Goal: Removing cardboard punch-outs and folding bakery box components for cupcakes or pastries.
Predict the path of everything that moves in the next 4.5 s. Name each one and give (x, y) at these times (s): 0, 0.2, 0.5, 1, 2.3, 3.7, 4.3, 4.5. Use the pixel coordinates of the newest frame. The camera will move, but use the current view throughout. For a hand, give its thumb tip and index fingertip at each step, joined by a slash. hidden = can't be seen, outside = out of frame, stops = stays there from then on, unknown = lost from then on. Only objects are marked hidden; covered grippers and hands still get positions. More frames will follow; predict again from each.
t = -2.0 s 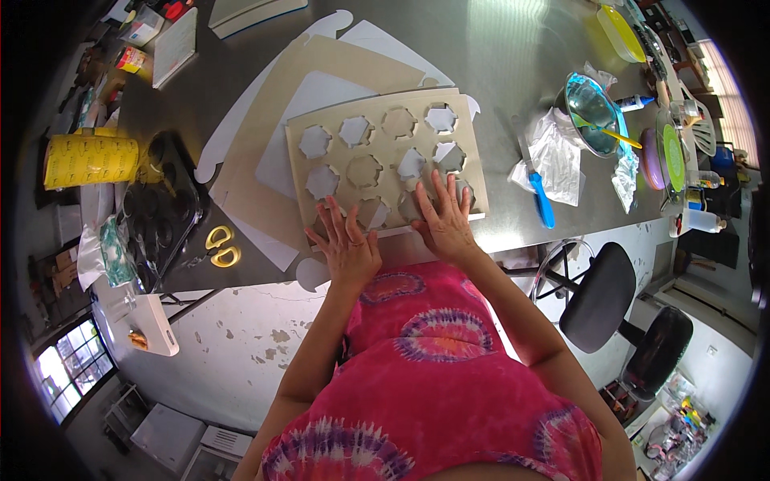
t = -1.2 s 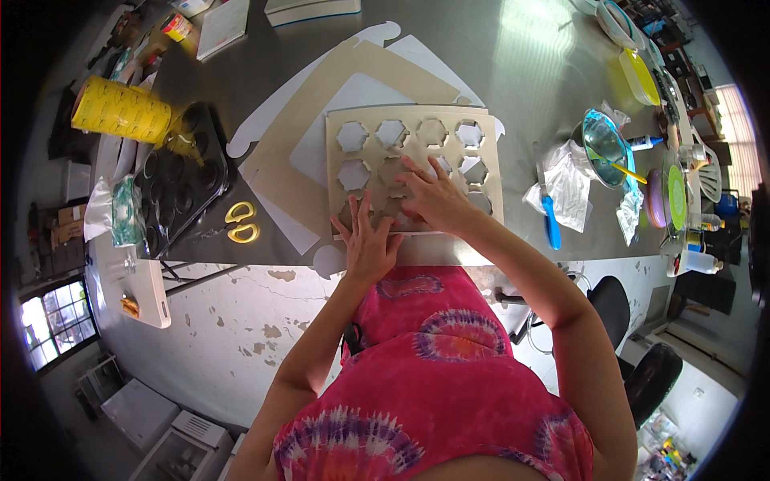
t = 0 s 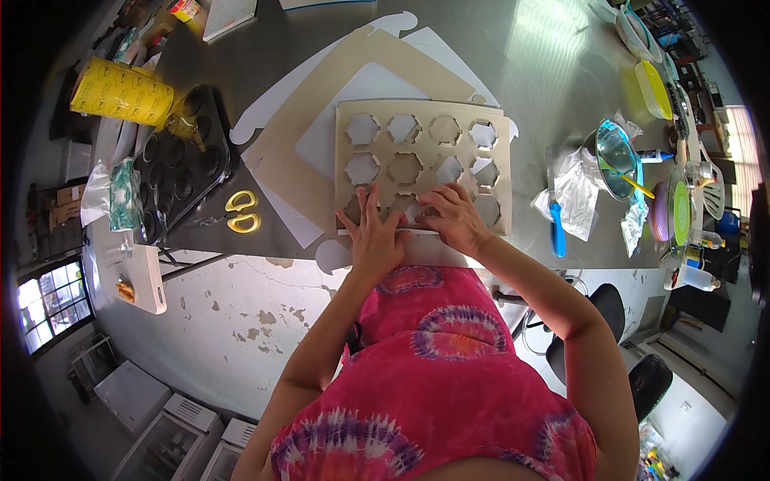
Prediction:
right hand: (433, 226)/(424, 224) (436, 224)/(423, 223) (430, 227)/(418, 223) (412, 221)/(411, 220) (416, 232)/(409, 229) (460, 211)/(460, 183) (462, 210)/(464, 179) (477, 203)/(477, 177)

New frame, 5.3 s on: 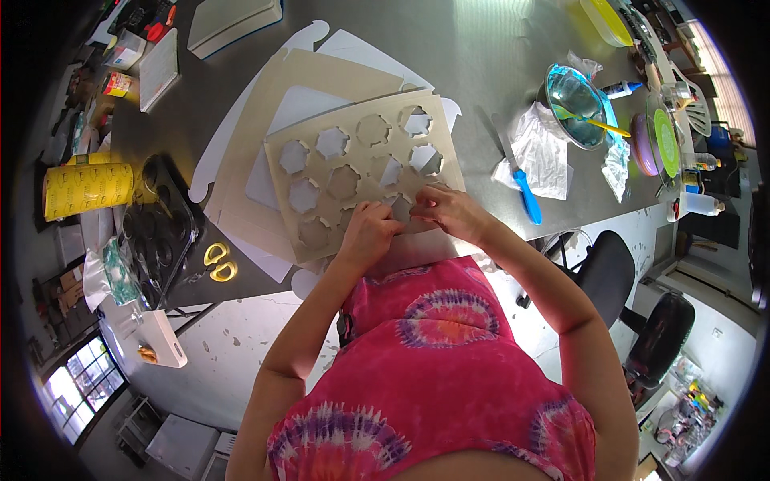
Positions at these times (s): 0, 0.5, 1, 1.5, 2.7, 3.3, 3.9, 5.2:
left hand: (394, 230)/(401, 230) (393, 230)/(402, 230) (392, 230)/(404, 229) (393, 229)/(407, 228) (390, 229)/(407, 225) (390, 222)/(396, 212) (375, 182)/(367, 163) (328, 137)/(319, 133)
right hand: (427, 217)/(413, 215) (425, 220)/(409, 215) (426, 222)/(411, 218) (434, 148)/(432, 142) (421, 194)/(418, 194) (425, 177)/(420, 171) (387, 150)/(380, 145) (347, 136)/(345, 132)

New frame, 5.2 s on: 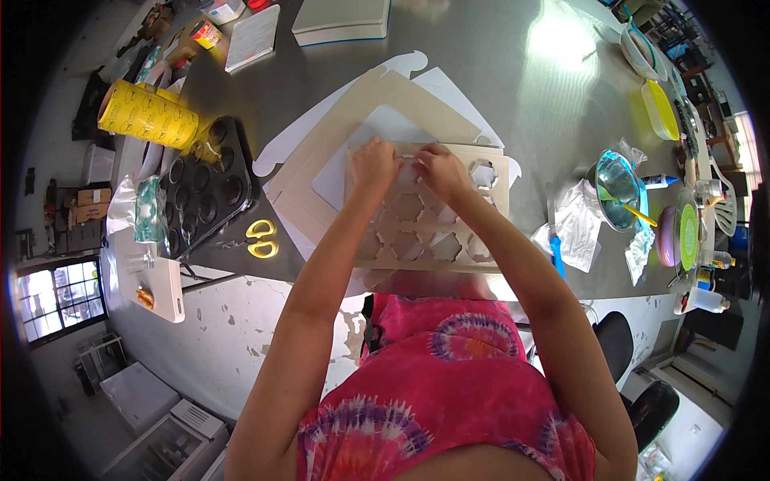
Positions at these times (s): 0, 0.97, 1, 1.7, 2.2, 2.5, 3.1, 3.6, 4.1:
left hand: (399, 161)/(392, 154) (395, 164)/(391, 162) (394, 165)/(390, 162) (357, 235)/(355, 233) (357, 242)/(357, 231) (356, 247)/(359, 237) (355, 253)/(358, 247) (356, 251)/(358, 246) (362, 253)/(365, 237)
right hand: (417, 165)/(416, 161) (413, 163)/(409, 159) (412, 165)/(408, 160) (374, 230)/(372, 227) (384, 242)/(374, 228) (386, 252)/(376, 246) (379, 258)/(374, 254) (378, 258)/(373, 253) (505, 243)/(510, 233)

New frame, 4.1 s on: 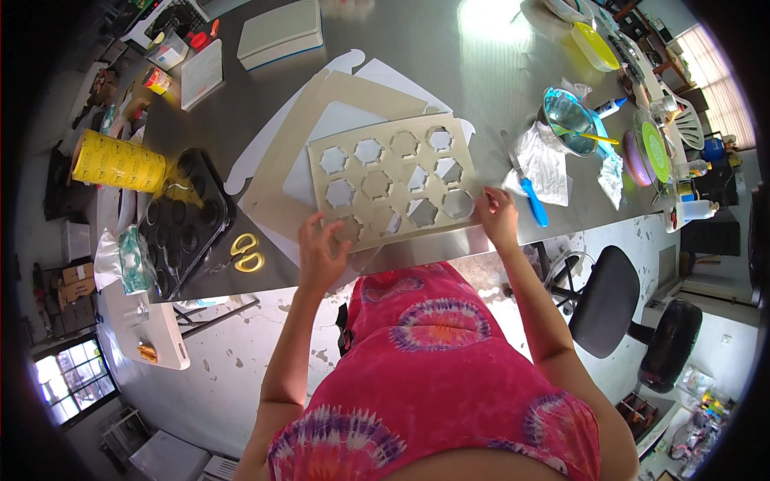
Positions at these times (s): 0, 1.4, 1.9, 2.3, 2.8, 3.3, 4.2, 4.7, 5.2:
left hand: (345, 245)/(344, 227) (390, 284)/(392, 266) (386, 283)/(390, 268) (387, 283)/(393, 265) (389, 281)/(394, 266) (395, 274)/(397, 263) (390, 266)/(397, 258) (363, 278)/(362, 271) (363, 265)/(355, 261)
right hand: (480, 201)/(481, 190) (433, 274)/(428, 251) (433, 275)/(425, 265) (435, 275)/(425, 265) (434, 273)/(424, 267) (429, 269)/(424, 264) (443, 263)/(460, 248) stops

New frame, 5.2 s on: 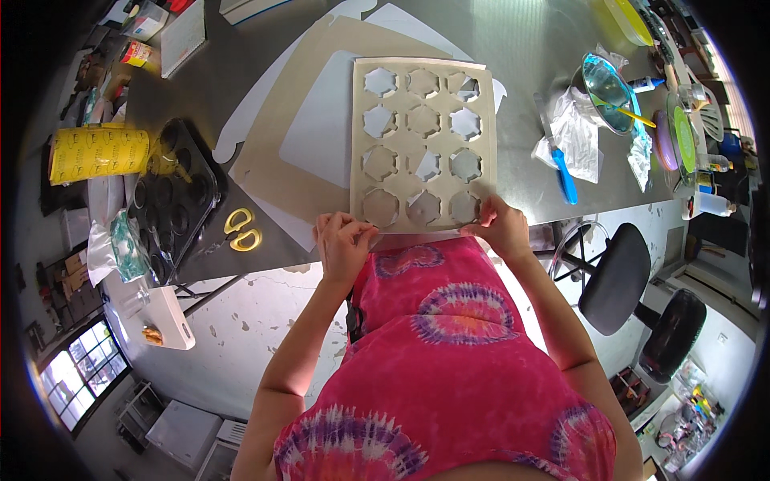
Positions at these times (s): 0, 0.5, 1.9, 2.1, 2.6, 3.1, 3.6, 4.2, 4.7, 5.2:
left hand: (374, 234)/(365, 230) (375, 228)/(353, 212) (394, 243)/(391, 223) (389, 234)/(391, 221) (385, 236)/(388, 220) (389, 214)/(386, 213) (388, 215)/(383, 214) (388, 220)/(391, 215) (385, 204)/(385, 180) (383, 207)/(361, 182)
right hand: (464, 234)/(486, 218) (462, 234)/(489, 212) (466, 232)/(465, 213) (462, 226)/(462, 214) (444, 229)/(439, 215) (437, 206)/(445, 205) (497, 213)/(500, 208) (494, 201)/(508, 196) (495, 200)/(506, 194) (490, 206)/(494, 189)

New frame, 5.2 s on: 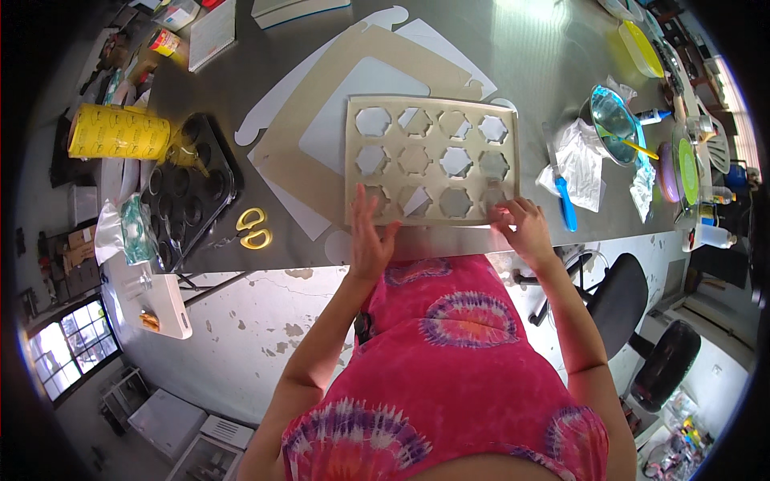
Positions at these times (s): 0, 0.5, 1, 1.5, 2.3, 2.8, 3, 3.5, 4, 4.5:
left hand: (391, 220)/(373, 195) (350, 184)/(350, 168) (351, 180)/(346, 168) (348, 177)/(344, 168) (352, 194)/(343, 174) (355, 210)/(354, 195) (359, 221)/(358, 204) (359, 217)/(354, 209) (358, 220)/(355, 211) (352, 221)/(348, 210)
right hand: (494, 228)/(499, 212) (375, 189)/(371, 179) (369, 176)/(373, 177) (370, 174)/(373, 175) (378, 182)/(373, 178) (379, 205)/(373, 200) (380, 207)/(377, 202) (385, 204)/(382, 198) (471, 136)/(466, 137) (465, 140)/(462, 137)

